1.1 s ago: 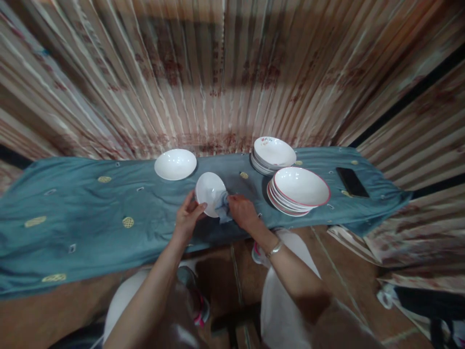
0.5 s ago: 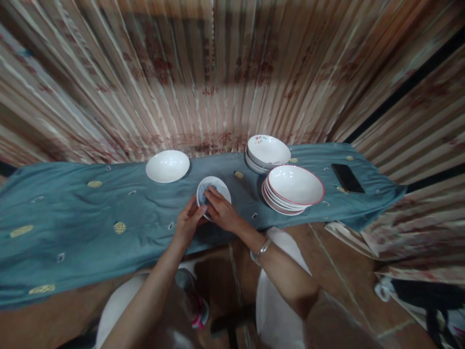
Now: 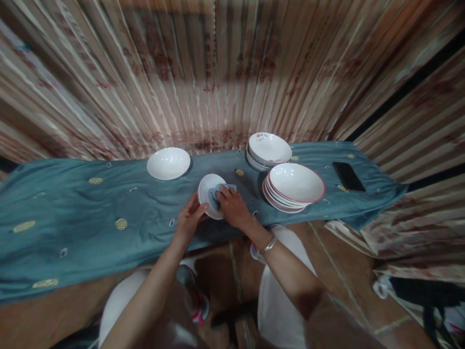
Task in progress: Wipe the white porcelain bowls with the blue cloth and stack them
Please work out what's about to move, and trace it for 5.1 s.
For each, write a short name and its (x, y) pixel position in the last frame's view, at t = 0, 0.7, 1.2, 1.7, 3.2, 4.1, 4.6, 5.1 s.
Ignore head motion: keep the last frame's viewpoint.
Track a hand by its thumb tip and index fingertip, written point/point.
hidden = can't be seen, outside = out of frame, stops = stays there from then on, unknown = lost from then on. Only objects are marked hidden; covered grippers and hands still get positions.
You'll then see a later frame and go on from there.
blue cloth: (217, 196) (211, 209) (207, 189) (216, 198) (225, 199) (210, 203) (213, 192) (215, 207)
right hand: (222, 202)/(216, 195) (212, 212)/(202, 208) (209, 189)/(205, 181) (220, 200)/(216, 197) (231, 201)/(226, 200) (209, 208)/(203, 201) (216, 197)/(210, 188) (216, 212)/(214, 215)

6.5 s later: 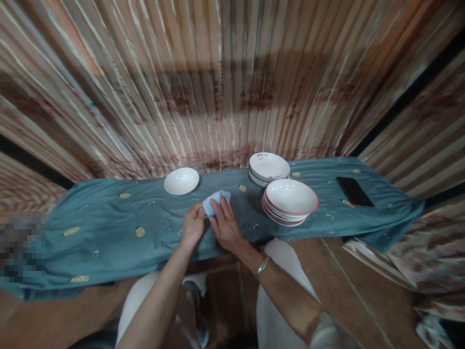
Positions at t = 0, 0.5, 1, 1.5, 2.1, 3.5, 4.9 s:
white porcelain bowl with red flowers: (216, 207) (209, 206) (208, 201) (202, 200) stops
blue cloth: (214, 202) (221, 190) (225, 199) (216, 207) (215, 199) (214, 206) (208, 202)
left hand: (207, 207)/(210, 209) (200, 204)/(198, 206) (197, 200)/(193, 203) (193, 197)/(190, 200) (201, 201)/(197, 201) (197, 200)/(193, 202) (202, 203)/(198, 202)
right hand: (211, 218)/(210, 201) (220, 193)/(220, 184) (226, 195)/(218, 193) (210, 208)/(217, 198) (206, 211)/(212, 194) (219, 201)/(213, 199) (210, 213)/(206, 195)

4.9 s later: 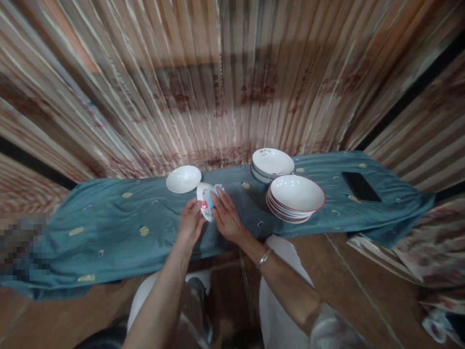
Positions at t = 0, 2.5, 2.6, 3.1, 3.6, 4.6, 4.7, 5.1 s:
white porcelain bowl with red flowers: (207, 200) (215, 200) (215, 201) (216, 209) (219, 204) stops
blue cloth: (211, 200) hidden (232, 202) (216, 192) (232, 197) (218, 226) (220, 227) (233, 221)
left hand: (205, 201)/(201, 201) (222, 212)/(222, 212) (223, 213)/(224, 213) (215, 207)/(216, 208) (211, 206)/(210, 203) (214, 209)/(218, 209) (216, 210)/(220, 211) (223, 216)/(228, 216)

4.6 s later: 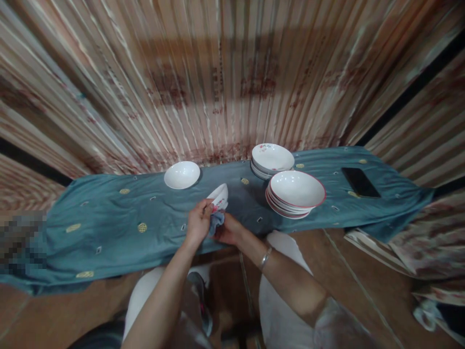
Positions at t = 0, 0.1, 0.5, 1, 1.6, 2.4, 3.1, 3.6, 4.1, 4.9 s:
white porcelain bowl with red flowers: (217, 198) (220, 198) (219, 200) (224, 203) (225, 205) (225, 196) (297, 191) (300, 179) (296, 184) (297, 186)
blue cloth: (217, 222) (218, 223) (232, 217) (242, 217) (245, 220) (249, 215) (332, 225) (338, 200) (335, 201) (249, 226)
left hand: (213, 205)/(217, 205) (215, 206)/(219, 207) (222, 212)/(227, 212) (231, 222)/(239, 221) (204, 207)/(199, 201) (208, 204)/(204, 196) (269, 194)/(264, 184) (273, 184)/(275, 176) (274, 186)/(279, 186) (210, 190)/(207, 188)
right hand: (210, 212)/(210, 216) (213, 211)/(212, 215) (233, 203)/(235, 217) (235, 208)/(244, 218) (239, 207)/(249, 219) (245, 200)/(254, 215) (331, 202)/(330, 221) (328, 184)/(337, 200) (321, 187)/(336, 199) (244, 213)/(245, 225)

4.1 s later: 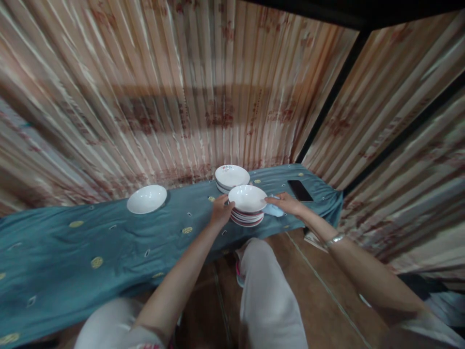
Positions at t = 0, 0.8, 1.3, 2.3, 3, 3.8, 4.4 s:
white porcelain bowl: (147, 199) (147, 199) (156, 205) (177, 218) (177, 220) (180, 222) (182, 223)
blue cloth: (273, 208) (206, 238) (181, 227) (178, 228) (187, 213) (172, 231) (190, 224)
left hand: (233, 202)/(236, 202) (177, 212)/(175, 211) unknown
right hand: (262, 199)/(275, 207) (200, 226)/(204, 239) (182, 222)/(180, 227) (180, 235)/(175, 242) (193, 214)/(191, 212) (172, 234)/(173, 236) (194, 223)/(193, 225)

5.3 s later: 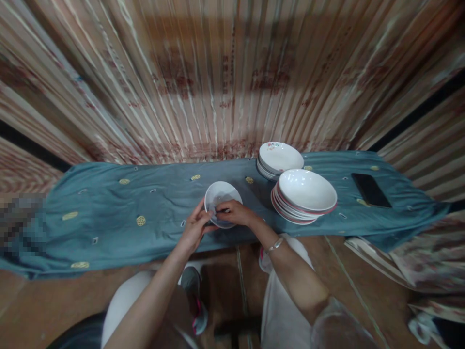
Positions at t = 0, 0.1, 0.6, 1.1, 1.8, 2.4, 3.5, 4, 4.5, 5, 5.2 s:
blue cloth: (217, 207) (219, 210) (228, 199) (221, 186) (210, 202) (226, 217) (214, 205) (227, 214) (230, 197) (219, 189) (211, 196)
right hand: (216, 217)/(214, 219) (220, 219)/(219, 221) (234, 200)/(232, 200) (225, 189)/(222, 184) (211, 206)/(206, 205) (231, 222)/(225, 223) (216, 215)/(208, 212) (233, 222)/(227, 224) (236, 198)/(229, 200) (224, 192)/(216, 189) (216, 198)/(211, 194)

